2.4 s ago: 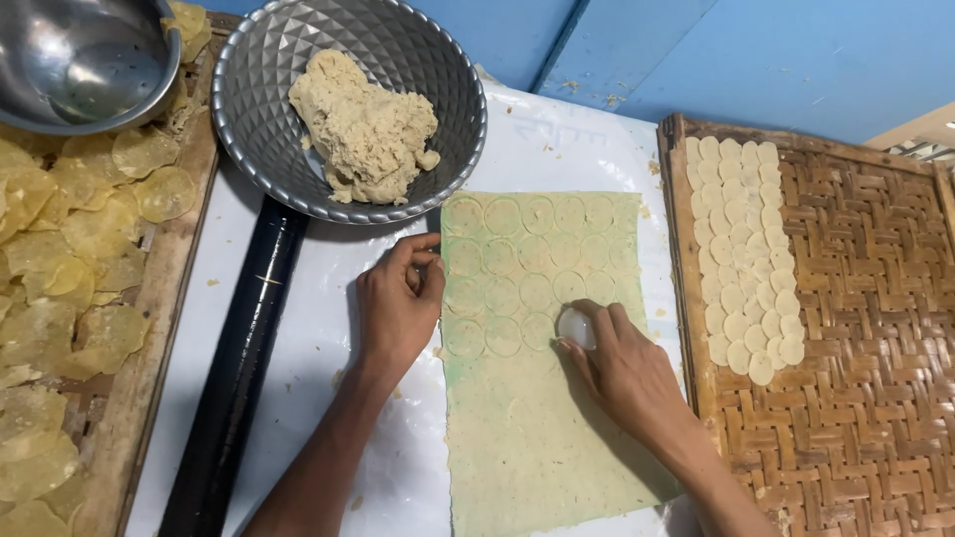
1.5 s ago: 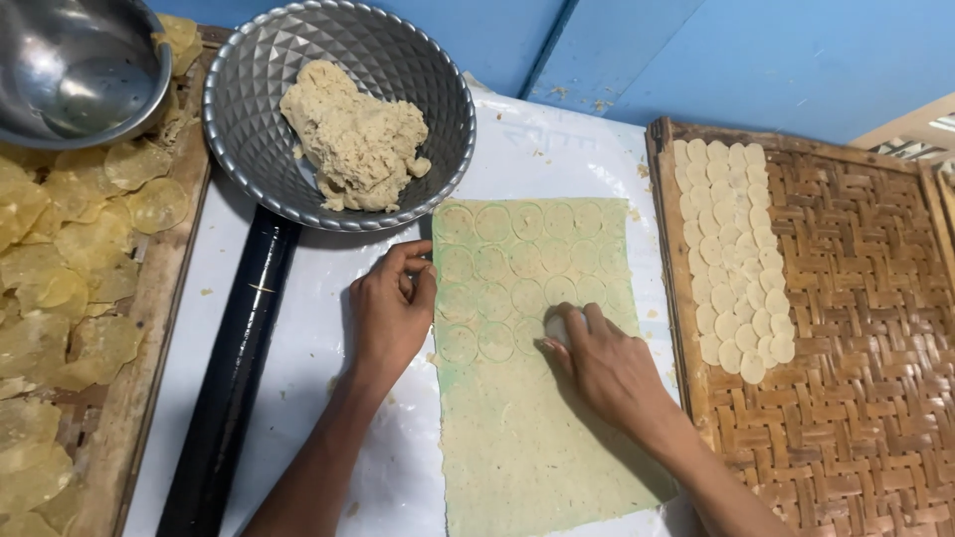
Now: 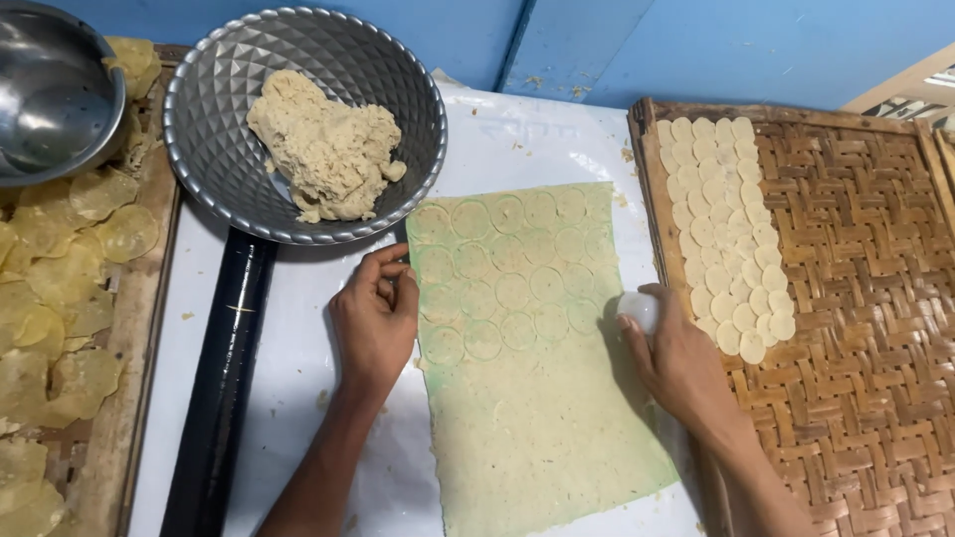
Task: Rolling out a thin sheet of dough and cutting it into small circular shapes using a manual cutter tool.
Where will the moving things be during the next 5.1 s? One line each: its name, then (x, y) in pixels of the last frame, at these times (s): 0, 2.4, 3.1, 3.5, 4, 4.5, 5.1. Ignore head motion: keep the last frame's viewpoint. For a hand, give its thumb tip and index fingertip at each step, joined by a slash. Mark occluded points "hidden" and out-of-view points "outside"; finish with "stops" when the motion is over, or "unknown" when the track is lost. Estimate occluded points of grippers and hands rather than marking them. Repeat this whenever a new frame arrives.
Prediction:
small white round cutter: (637, 312) outside (483, 364) (472, 360) (465, 360) (512, 360) (505, 358)
dough sheet on green plastic: (531, 351) (549, 333) stops
left hand: (404, 282)/(408, 257) (432, 296)/(445, 270) (438, 299)/(440, 274) (444, 305)/(443, 278) stops
right hand: (621, 322)/(638, 297) outside/(550, 510) (468, 383)/(489, 339) (451, 371)/(491, 352) (451, 374)/(480, 345) (496, 378)/(515, 338) (489, 373)/(515, 340)

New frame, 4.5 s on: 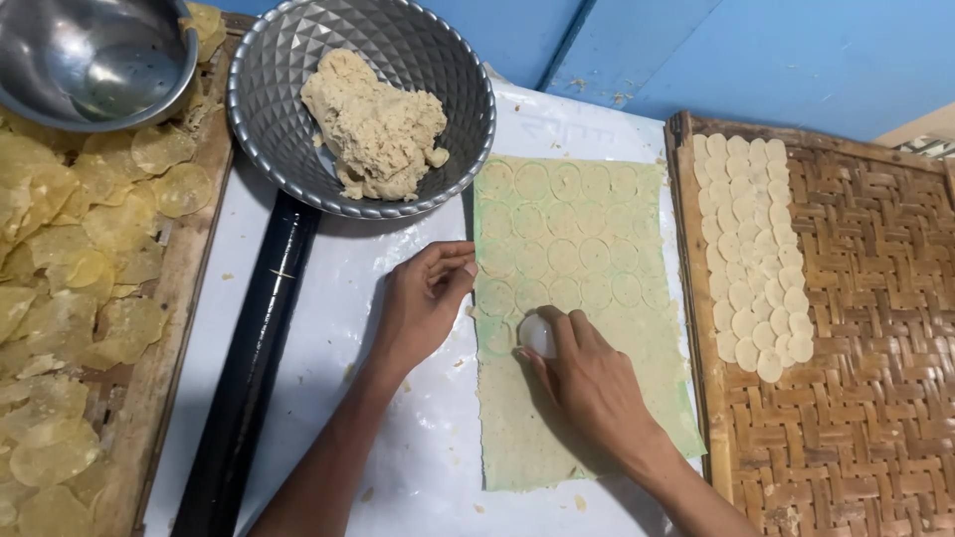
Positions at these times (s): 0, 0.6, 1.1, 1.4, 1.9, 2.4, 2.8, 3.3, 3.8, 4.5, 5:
small white round cutter: (537, 336) (529, 334) (550, 329) (584, 337) (571, 328) (565, 331) (577, 335) (605, 338) (599, 325) (630, 325) (641, 328)
right hand: (521, 351)/(541, 315) (513, 346)/(540, 318) (534, 338)/(546, 321) (569, 349)/(589, 320) (556, 332)/(581, 304) (559, 339)/(572, 316) (563, 341)/(580, 322) (588, 354)/(605, 320) (584, 325)/(605, 321) (622, 336)/(632, 314) (634, 340)/(645, 306)

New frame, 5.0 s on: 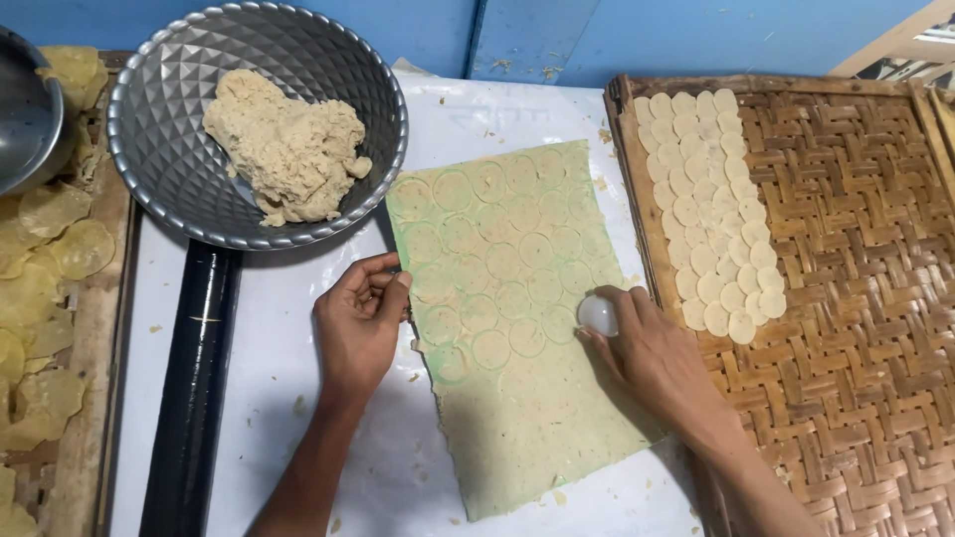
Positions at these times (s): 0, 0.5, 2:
small white round cutter: (597, 315) (584, 310) (620, 297)
right hand: (590, 328)/(600, 292) (574, 320)/(588, 304) (607, 299)/(634, 301)

